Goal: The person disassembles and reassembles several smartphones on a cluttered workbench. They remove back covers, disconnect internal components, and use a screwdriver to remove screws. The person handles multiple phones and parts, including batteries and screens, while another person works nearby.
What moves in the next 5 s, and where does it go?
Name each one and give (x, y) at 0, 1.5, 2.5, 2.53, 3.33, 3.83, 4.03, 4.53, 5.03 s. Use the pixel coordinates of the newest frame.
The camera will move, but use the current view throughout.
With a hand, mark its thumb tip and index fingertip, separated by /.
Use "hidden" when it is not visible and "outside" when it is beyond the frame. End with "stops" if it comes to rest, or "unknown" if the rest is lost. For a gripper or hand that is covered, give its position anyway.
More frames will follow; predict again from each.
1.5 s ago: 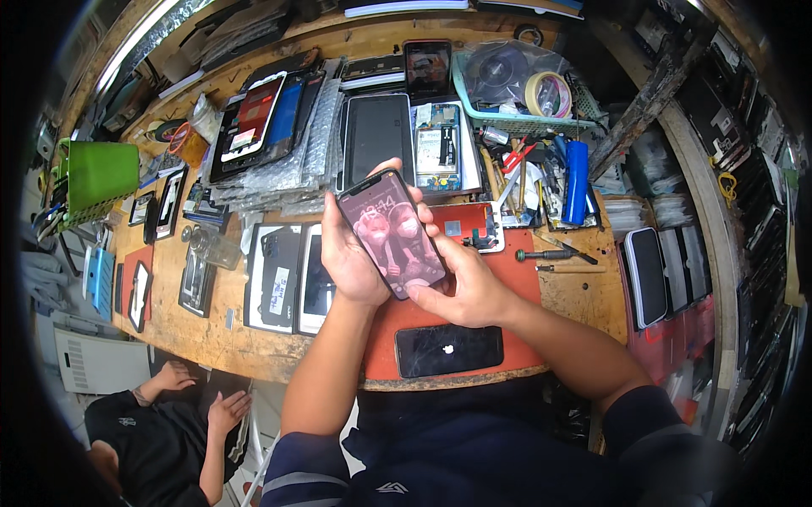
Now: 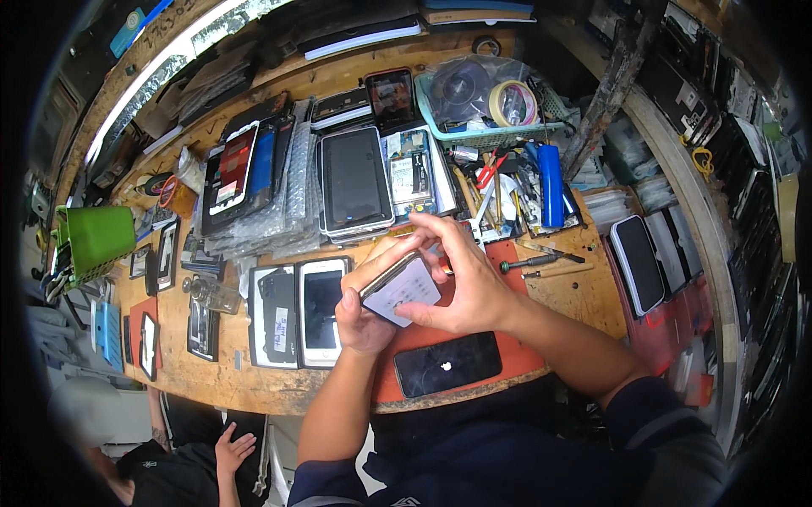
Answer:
gold iPhone with handwritten label: (401, 289) (386, 224) (426, 222) (427, 221) (426, 226) stops
left hand: (335, 297)/(414, 236) (377, 235)/(371, 207) (357, 238)/(387, 233) (370, 242)/(389, 235) (368, 246)/(380, 242) (367, 246)/(378, 240) stops
right hand: (402, 314)/(414, 216) (436, 239)/(419, 241) (420, 269)/(407, 261) (422, 264)/(409, 257) (415, 269)/(409, 260) (413, 270)/(405, 259) (413, 270)/(407, 260) (417, 274)/(408, 259) (413, 278)/(406, 266)

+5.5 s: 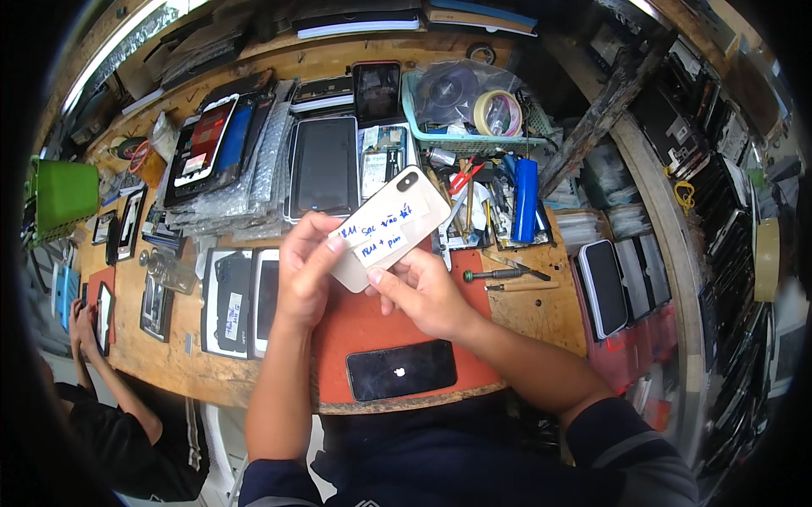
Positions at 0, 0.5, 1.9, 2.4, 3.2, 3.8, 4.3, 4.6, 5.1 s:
gold iPhone with handwritten label: (386, 229) (388, 226) (324, 258) (340, 271) (328, 250) (209, 339) (211, 316) (222, 325) (222, 325)
left hand: (336, 240)/(342, 228) (362, 254)/(350, 221) (253, 222)/(338, 205) (291, 224)/(337, 218) (273, 215)/(309, 189) (191, 337)/(164, 314) (177, 301)/(177, 291) (198, 329)/(180, 311) (367, 403)/(333, 339)
right hand: (368, 275)/(360, 266) (375, 270)/(364, 260) (366, 308)/(363, 296) (377, 318)/(365, 314) (384, 275)/(366, 281) (355, 307)/(355, 307) (361, 276)/(363, 275) (359, 275)/(359, 274) (460, 388)/(445, 356)

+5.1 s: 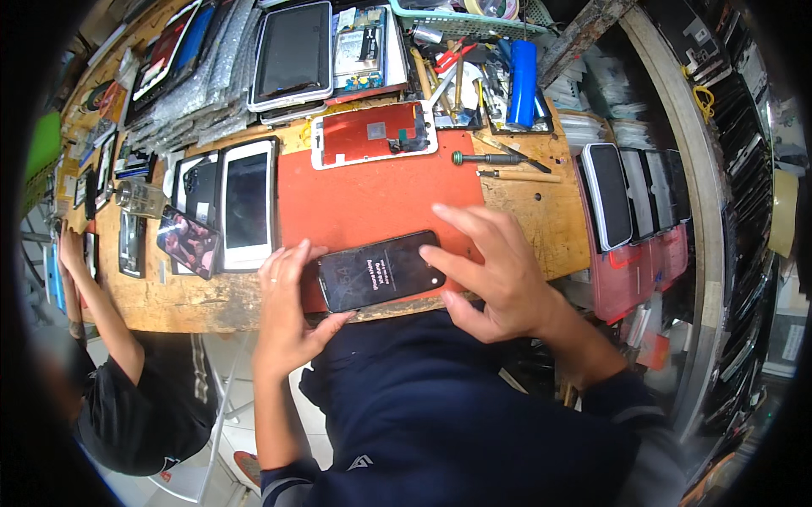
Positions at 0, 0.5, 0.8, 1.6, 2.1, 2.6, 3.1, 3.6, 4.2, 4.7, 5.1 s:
right hand: (450, 291)/(430, 250) (469, 325)/(459, 279) (445, 324)/(436, 273) (454, 328)/(441, 285) (437, 309)/(424, 256) (438, 296)/(429, 225) (450, 304)/(455, 237) (455, 310)/(459, 258) (452, 310)/(455, 264) (428, 321)/(434, 273) (430, 324)/(438, 274)

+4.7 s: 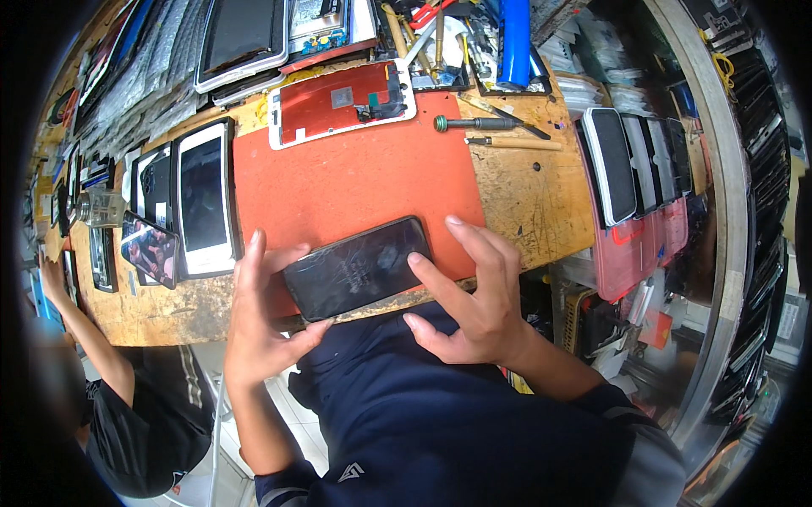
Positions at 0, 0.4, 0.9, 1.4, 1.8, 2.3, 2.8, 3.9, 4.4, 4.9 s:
cracked black phone display: (358, 269) (359, 268) (363, 268) (364, 271) (361, 273) (361, 272) (362, 265) (344, 197) (337, 196) (336, 195)
left hand: (320, 323)/(253, 226) (319, 322)/(256, 227) (332, 323)/(271, 223) (334, 315)/(285, 226) (337, 315)/(282, 225) (337, 314)/(270, 221) (331, 307)/(272, 220) (281, 243)/(265, 204) (275, 245)/(257, 203) (271, 244)/(252, 207)
right hand: (417, 315)/(420, 262) (420, 318)/(425, 262) (412, 333)/(412, 284) (490, 249)/(512, 196) (462, 273)/(471, 220) (421, 308)/(414, 254) (428, 282)/(379, 216) (419, 196)/(401, 132) (420, 195)/(403, 122) (420, 191)/(400, 120)

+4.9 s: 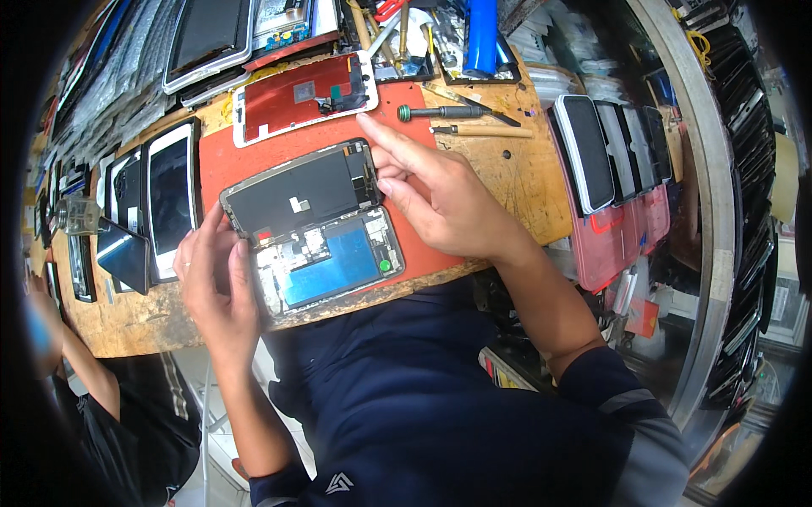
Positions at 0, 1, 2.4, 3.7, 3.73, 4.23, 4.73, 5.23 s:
black phone body with blue battery: (329, 262) (332, 261) (341, 259) (321, 273) (317, 277) (263, 335) (259, 245) outside
cracked black phone display: (301, 191) (310, 192) (314, 194) (337, 168) (337, 173) (329, 186) stops
left hand: (239, 246)/(219, 208) (239, 243)/(230, 206) (307, 269)/(294, 243) (302, 336)/(231, 257) (299, 342)/(222, 259) (208, 393)/(156, 249) (245, 275)/(244, 241) (243, 302)/(240, 291)
right hand: (386, 184)/(362, 112) (396, 184)/(371, 115) (372, 192)/(362, 131) (397, 155)/(400, 120) (404, 157)/(407, 123) (348, 337)/(328, 291) (327, 273)/(314, 258) outside

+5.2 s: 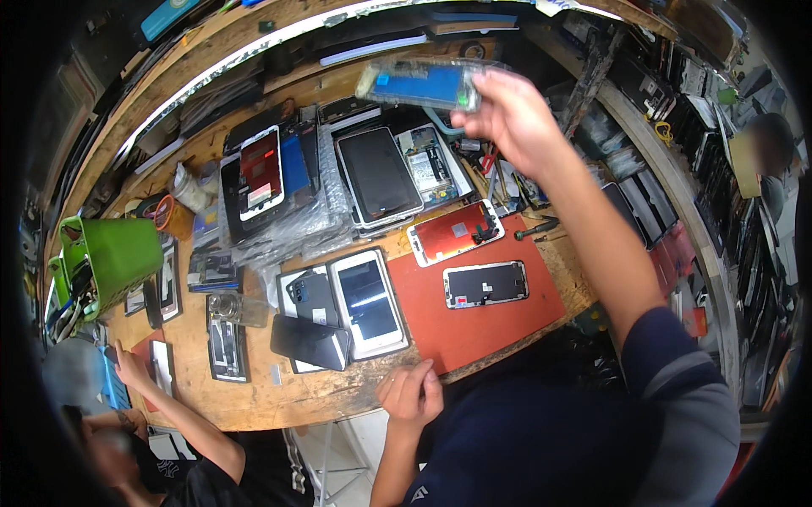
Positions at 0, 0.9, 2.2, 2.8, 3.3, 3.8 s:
cracked black phone display: (485, 284) (485, 284) (489, 246) (506, 243) (515, 225) (536, 172)
white screen panel with red backing and sticker: (261, 172) (261, 172) (242, 156) (250, 164) (259, 168) (259, 168)
left hand: (424, 368)/(425, 360) (418, 369)/(417, 368) (248, 186)/(214, 185) (242, 174)/(215, 185) (272, 362)/(273, 362) (282, 374)/(272, 364)
right hand: (478, 77)/(460, 85) (457, 141)/(453, 133) (512, 268)/(504, 222) (525, 265)/(519, 217) (535, 249)/(531, 202) (556, 205)/(552, 148)

